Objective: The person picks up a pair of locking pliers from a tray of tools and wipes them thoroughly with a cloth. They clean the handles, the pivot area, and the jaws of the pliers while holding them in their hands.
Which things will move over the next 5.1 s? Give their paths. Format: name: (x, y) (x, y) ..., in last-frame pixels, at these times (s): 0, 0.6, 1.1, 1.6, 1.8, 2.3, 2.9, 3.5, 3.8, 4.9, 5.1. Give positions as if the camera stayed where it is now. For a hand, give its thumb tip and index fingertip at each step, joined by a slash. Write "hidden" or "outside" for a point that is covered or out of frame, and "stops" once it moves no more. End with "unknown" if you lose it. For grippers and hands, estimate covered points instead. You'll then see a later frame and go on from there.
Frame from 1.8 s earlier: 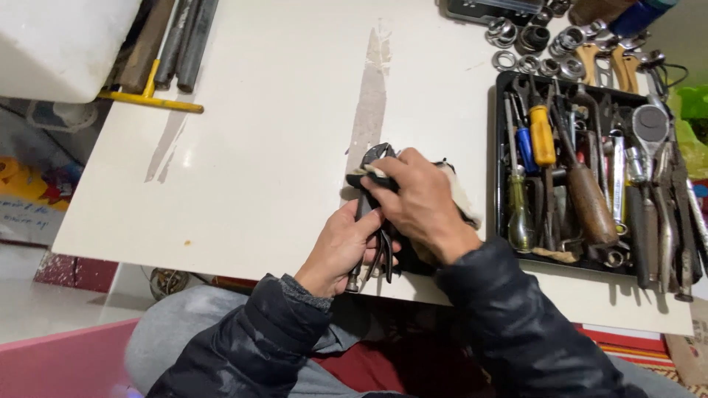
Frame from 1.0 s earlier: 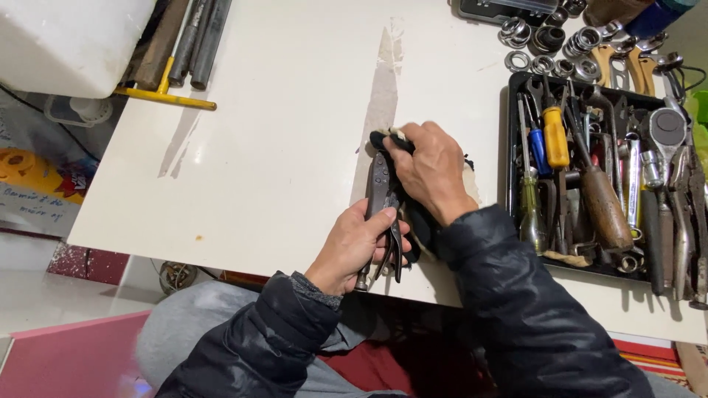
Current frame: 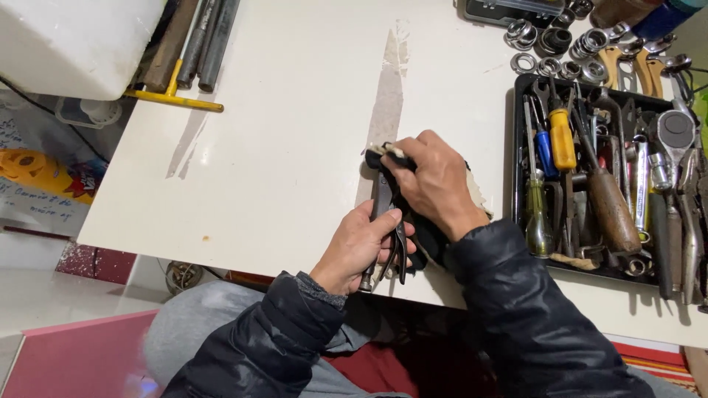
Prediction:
black and beige cloth: (416, 190) (422, 194) (437, 196) (395, 188) (401, 171) (377, 208) (375, 210) (367, 221) (364, 226) (369, 224) (370, 239)
left hand: (398, 212)/(400, 213) (383, 202)/(402, 213) (370, 204)/(388, 201) (371, 204)/(388, 198) (370, 205)/(393, 205) (354, 209)/(383, 211) (351, 202)/(378, 210) (345, 195)/(378, 206) (322, 187)/(384, 200) (333, 184)/(387, 200) (332, 178)/(391, 193)
right hand: (388, 164)/(393, 159) (399, 218)/(415, 161) (444, 212)/(435, 163) (383, 195)/(388, 159) (391, 162)/(395, 140) (365, 219)/(360, 193) (366, 211)/(359, 188) (355, 231)/(348, 207) (356, 232)/(349, 217) (360, 229)/(354, 214) (361, 241)/(357, 228)

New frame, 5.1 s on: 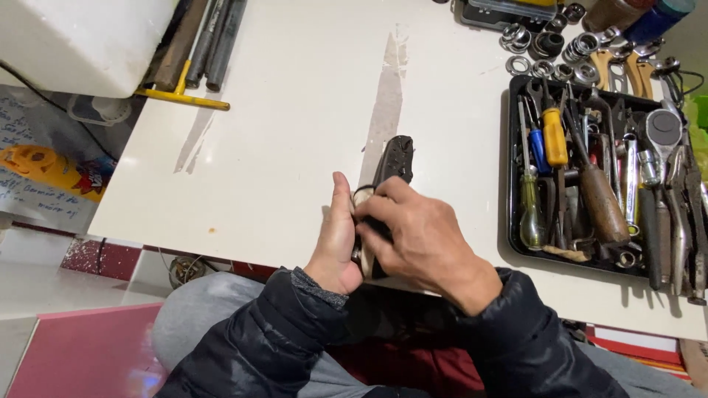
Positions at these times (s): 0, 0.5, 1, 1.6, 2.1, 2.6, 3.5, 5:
dark metal locking pliers: (383, 190) (386, 192) (381, 196) (389, 182) (391, 192) (394, 183) (388, 189) (399, 192)
black and beige cloth: (371, 228) (378, 217) (396, 191) (412, 171) (394, 185) (413, 168) (408, 182) (421, 185)
left hand: (334, 171)/(390, 186) (346, 171)/(402, 197) (379, 177)/(397, 220) (379, 185)/(396, 210) (377, 192)/(389, 217) (384, 191)/(401, 220) (379, 196)/(395, 216) (395, 214)/(400, 194)
right hand: (362, 229)/(358, 217) (368, 204)/(362, 194) (385, 175)/(378, 161) (418, 123)/(417, 112) (388, 174)/(376, 161) (421, 123)/(419, 115) (403, 158)/(396, 139) (418, 163)/(411, 144)

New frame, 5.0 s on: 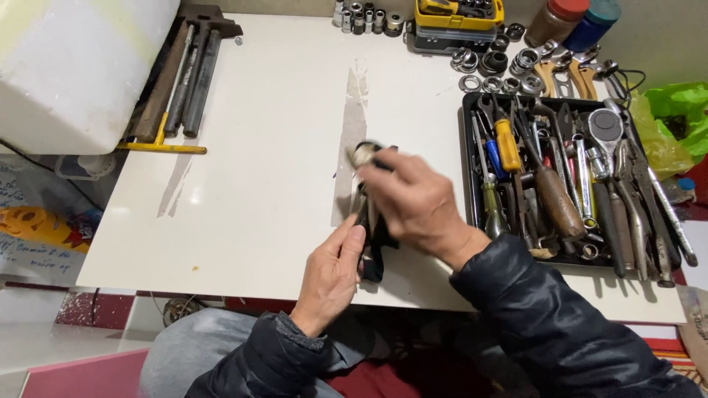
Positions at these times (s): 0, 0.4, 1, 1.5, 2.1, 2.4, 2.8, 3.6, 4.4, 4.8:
dark metal locking pliers: (363, 210) (377, 204) (379, 208) (362, 204) (352, 218) (354, 212) (351, 207) (354, 214) (361, 219) (362, 214)
black and beige cloth: (376, 201) (394, 189) (404, 193) (349, 239) (365, 211) (343, 250) (343, 252) (367, 237) (397, 254) (391, 261)
left hand: (360, 231)/(366, 212) (369, 235)/(371, 215) (367, 239)/(374, 217) (305, 205)/(368, 232) (309, 207)/(373, 229) (303, 197)/(371, 230) (292, 196)/(371, 205) (304, 198)/(376, 211) (336, 204)/(380, 231) (349, 212)/(373, 229)
right hand: (371, 182)/(362, 166) (399, 163)/(389, 144) (411, 143)/(407, 133) (337, 242)/(324, 216) (358, 212)/(346, 192) (337, 261)/(326, 246) (335, 267)/(326, 251) (357, 238)/(348, 224) (379, 245)/(375, 226) (369, 248)/(367, 232)

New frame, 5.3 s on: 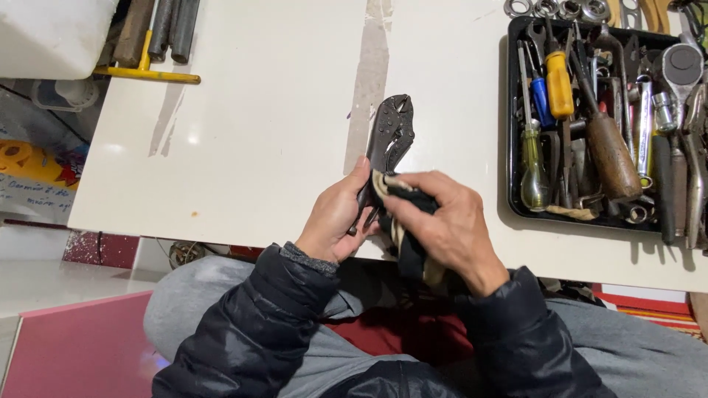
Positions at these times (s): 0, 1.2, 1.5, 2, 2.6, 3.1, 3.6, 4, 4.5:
black and beige cloth: (409, 221) (406, 218) (419, 240) (418, 225) (415, 213) (404, 206) (405, 213) (407, 237) (401, 197)
right hand: (386, 203)/(390, 182) (382, 204)/(381, 189) (391, 216)/(391, 197) (395, 194)/(398, 178) (382, 177)/(385, 165) (384, 162)/(389, 144) (387, 183)/(390, 165) (384, 218)/(384, 200) (389, 143)/(391, 129)

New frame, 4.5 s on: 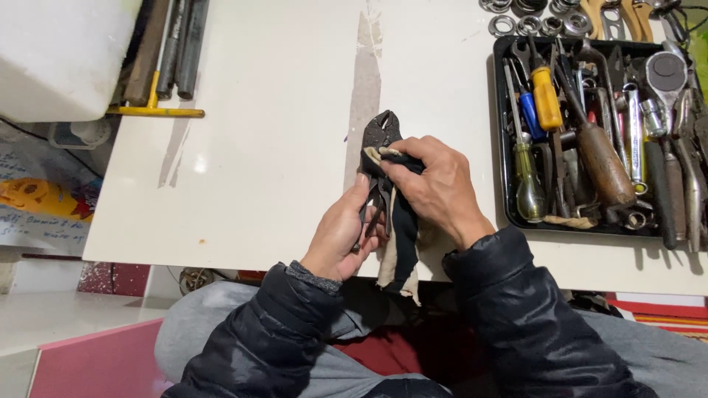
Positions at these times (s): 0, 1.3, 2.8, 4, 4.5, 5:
black and beige cloth: (400, 214) (407, 170) (418, 190) (420, 174) (421, 201) (420, 194)
left hand: (361, 176)/(381, 193) (388, 183)/(384, 190) (401, 195)/(388, 187) (417, 204)/(388, 186) (380, 195)/(387, 192) (363, 185)/(390, 214)
right hand: (385, 164)/(387, 149) (402, 118)/(407, 112) (393, 142)/(398, 141) (407, 120)/(417, 116) (415, 141)/(417, 137) (423, 150)/(436, 125)

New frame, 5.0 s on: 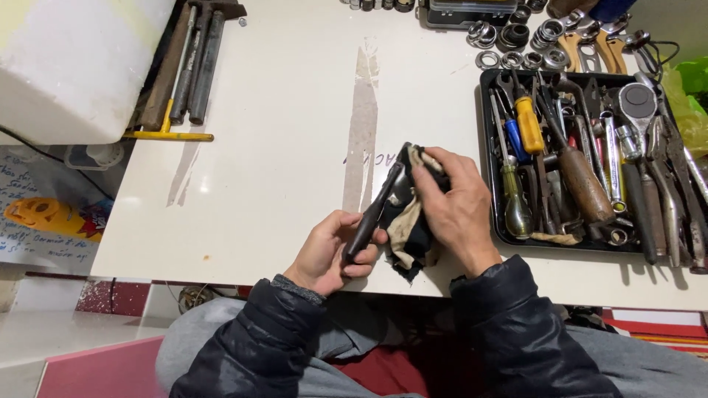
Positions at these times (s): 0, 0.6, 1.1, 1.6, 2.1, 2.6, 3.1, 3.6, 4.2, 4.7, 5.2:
black and beige cloth: (413, 212) (411, 215) (389, 199) (384, 198) (385, 207) (380, 186) (379, 175) (380, 177) (380, 180) (378, 181) (379, 175)
right hand: (415, 172)/(426, 150) (413, 246)/(409, 196) (388, 201)/(382, 174) (384, 195)/(385, 177) (379, 211)/(377, 185) (375, 187)/(376, 168) (377, 168)/(378, 152) (382, 166)/(381, 151) (381, 171)/(381, 158) (381, 176)/(380, 163) (380, 163)/(381, 155)

